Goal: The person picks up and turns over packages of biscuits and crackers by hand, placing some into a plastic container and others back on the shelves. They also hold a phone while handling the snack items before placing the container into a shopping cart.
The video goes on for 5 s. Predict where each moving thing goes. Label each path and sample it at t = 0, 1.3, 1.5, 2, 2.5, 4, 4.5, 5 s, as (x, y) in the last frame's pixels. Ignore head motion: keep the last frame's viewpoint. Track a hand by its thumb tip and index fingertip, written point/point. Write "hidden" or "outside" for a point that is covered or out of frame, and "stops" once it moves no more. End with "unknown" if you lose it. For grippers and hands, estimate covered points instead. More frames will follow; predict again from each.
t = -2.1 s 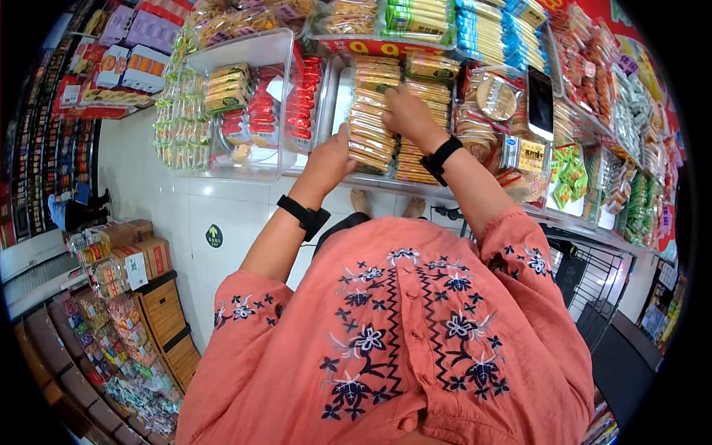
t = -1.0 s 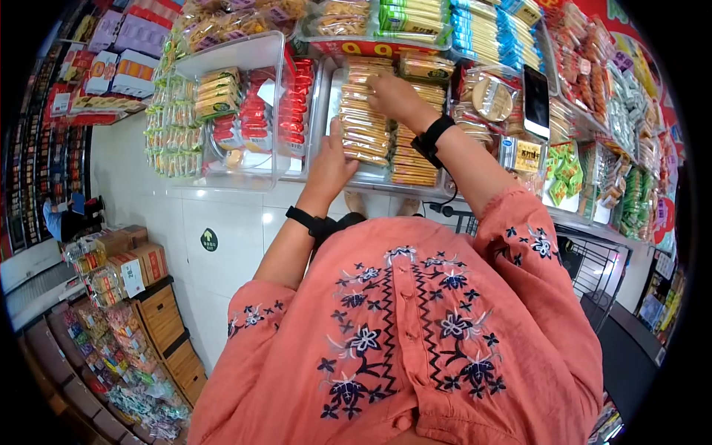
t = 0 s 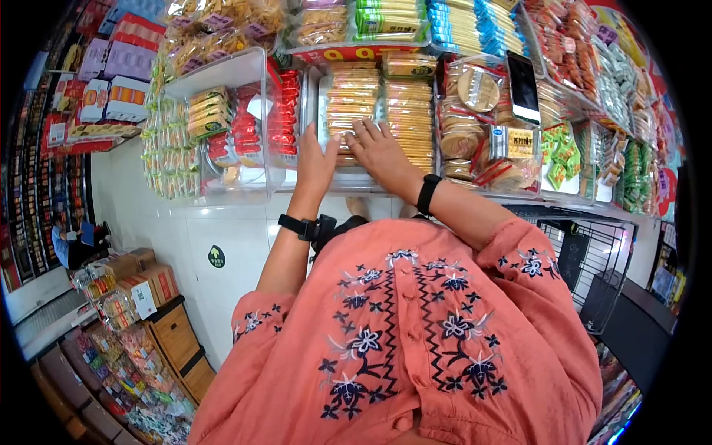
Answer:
green and yellow cracker packet: (209, 127) (209, 127) (209, 127) (209, 127) (209, 127) (218, 143) (218, 148) (197, 135)
left hand: (338, 137)/(310, 124) (344, 65)/(326, 64) (333, 69)/(323, 71) (335, 120)/(330, 119) (272, 161)/(268, 138) (213, 149)/(210, 134) (216, 156)/(209, 138) (191, 134)/(195, 134)
right hand: (366, 155)/(351, 134) (368, 154)/(356, 132) (368, 153)/(356, 133) (371, 161)/(359, 135) (369, 168)/(356, 136) (381, 146)/(386, 120) (375, 144)/(375, 122) (348, 135)/(349, 117)

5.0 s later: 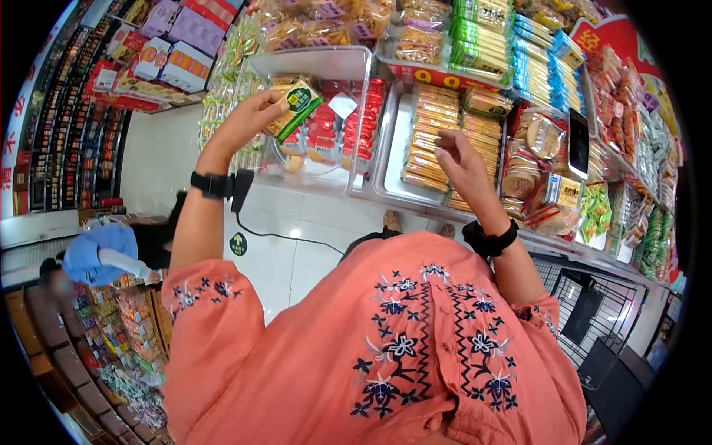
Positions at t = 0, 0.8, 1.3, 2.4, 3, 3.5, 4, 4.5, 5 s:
green and yellow cracker packet: (293, 110) (454, 141) (463, 135) (434, 179) stops
left hand: (288, 107)/(288, 109) (427, 123)/(423, 121) (440, 140)/(437, 123) (412, 189)/(413, 176) (412, 189)/(403, 170) (413, 190)/(403, 171) (417, 185)/(405, 160) (421, 166)/(406, 142) (421, 169)/(407, 153)
right hand: (438, 152)/(440, 136) (486, 135)/(474, 133) (488, 148)/(482, 130) (458, 188)/(456, 178) (457, 193)/(453, 186) (452, 193)/(451, 188) (451, 193)/(450, 186) (453, 189)/(454, 179) (448, 187)/(453, 169)

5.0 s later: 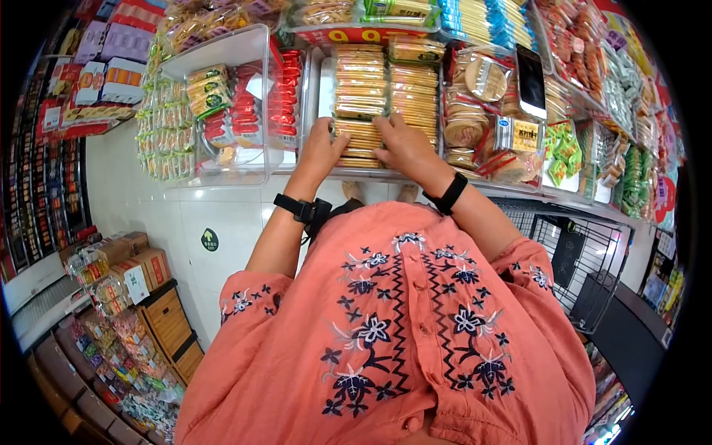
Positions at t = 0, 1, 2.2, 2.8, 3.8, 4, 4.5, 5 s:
green and yellow cracker packet: (210, 103) (210, 103) (212, 108) (191, 104) (269, 116) (293, 107) (362, 110) (363, 110)
left hand: (347, 135)/(332, 121) (353, 157)/(342, 131) (206, 117)/(200, 99) (184, 117)/(179, 104) (257, 137)/(245, 117) (282, 131)/(272, 107) (343, 121)/(340, 103) (351, 121)/(347, 99)
right hand: (378, 149)/(381, 129) (369, 136)/(372, 125) outside outside (375, 140)/(345, 109) (382, 104)/(364, 90) (396, 119)/(390, 113) (393, 120)/(389, 111)

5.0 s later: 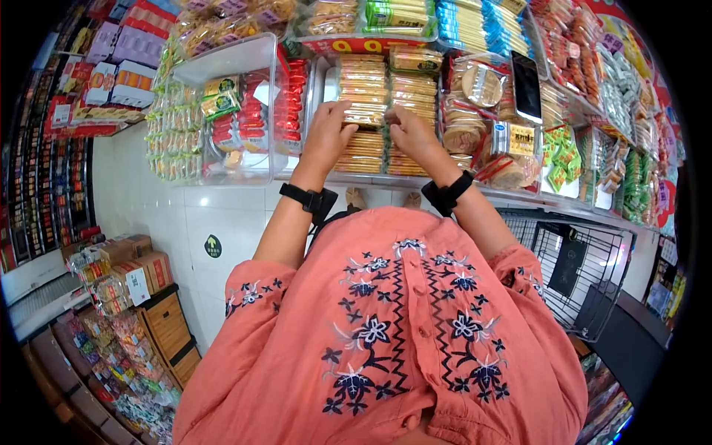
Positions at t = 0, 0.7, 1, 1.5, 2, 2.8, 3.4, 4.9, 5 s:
green and yellow cracker packet: (220, 105) (220, 105) (220, 105) (220, 105) (220, 105) (220, 105) (220, 105) (225, 107) (248, 110)
left hand: (353, 127)/(349, 105) (362, 147)/(362, 123) (355, 143)/(350, 120) (366, 149)/(361, 123) (366, 152)/(357, 122) (361, 139)/(335, 126) (217, 95)/(210, 83) (208, 97)/(221, 86) (229, 101)/(241, 91)
right hand: (393, 126)/(389, 117) (388, 128)/(382, 120) (390, 135)/(386, 126) (387, 129)/(387, 121) (389, 130)/(387, 124) (384, 150)/(385, 131) (373, 124)/(376, 112) (309, 86)/(304, 89) (301, 85)/(295, 89)

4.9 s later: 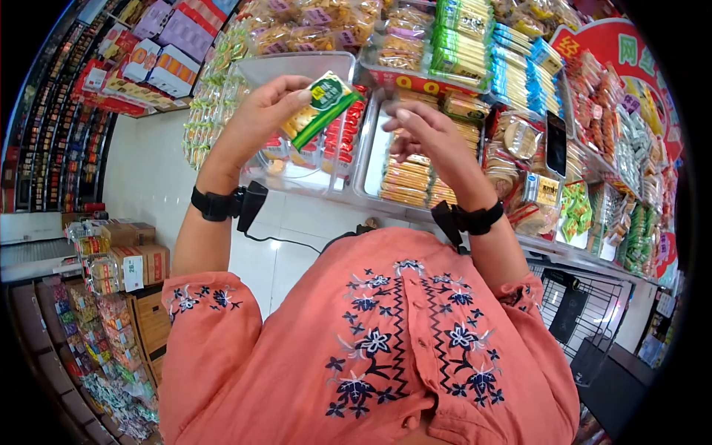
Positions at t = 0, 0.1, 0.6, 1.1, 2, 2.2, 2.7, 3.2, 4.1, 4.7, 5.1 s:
green and yellow cracker packet: (318, 109) (340, 118) (430, 128) (472, 133) (484, 158) (483, 161) (480, 160) (470, 155) (465, 113) stops
left hand: (305, 94)/(313, 88) (327, 104)/(332, 99) (394, 107)/(399, 112) (455, 128)/(450, 127) (470, 131)/(466, 131) (469, 134)/(465, 135) (466, 133)/(462, 135) (456, 159)/(461, 141) (453, 115)/(445, 103) (457, 117)/(444, 102) (470, 120)/(458, 101)
right hand: (403, 113)/(391, 113) (400, 109)/(384, 111) (466, 128)/(454, 127) (505, 138)/(495, 136) (506, 180)/(492, 181) (505, 183)/(491, 186) (500, 180)/(488, 182) (487, 169)/(482, 150) (503, 176)/(500, 162) (496, 173)/(492, 160) (471, 163)/(464, 154)

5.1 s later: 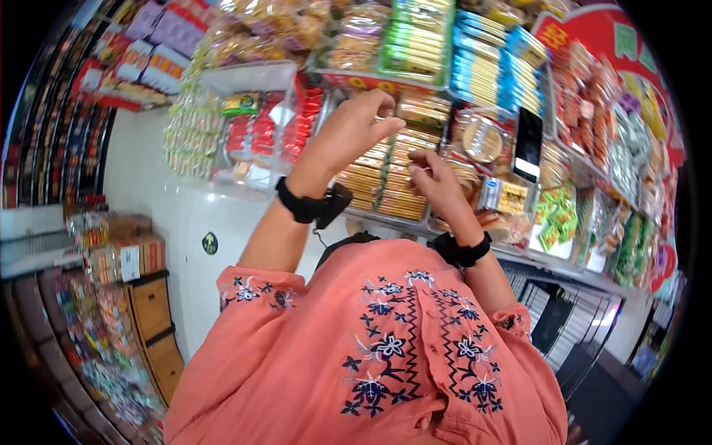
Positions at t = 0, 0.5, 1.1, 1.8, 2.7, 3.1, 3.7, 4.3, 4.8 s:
green and yellow cracker packet: (241, 105) (240, 104) (247, 109) (238, 98) (424, 159) (445, 167) (442, 169) (426, 169) (415, 172)
left hand: (397, 125)/(389, 104) (231, 103)/(229, 90) (237, 117)/(238, 99) (223, 101)/(231, 93) (405, 176)/(402, 161) (425, 184)/(425, 165) (419, 190)/(425, 173) (400, 183)/(395, 160) (392, 180)/(385, 165)
right hand: (412, 168)/(409, 158) (384, 164)/(382, 156) (375, 164)/(376, 156) (356, 138)/(351, 135) (465, 163)/(451, 153) (479, 176)/(468, 153) (479, 183)/(468, 158) (464, 183)/(452, 169) (454, 179)/(442, 174)

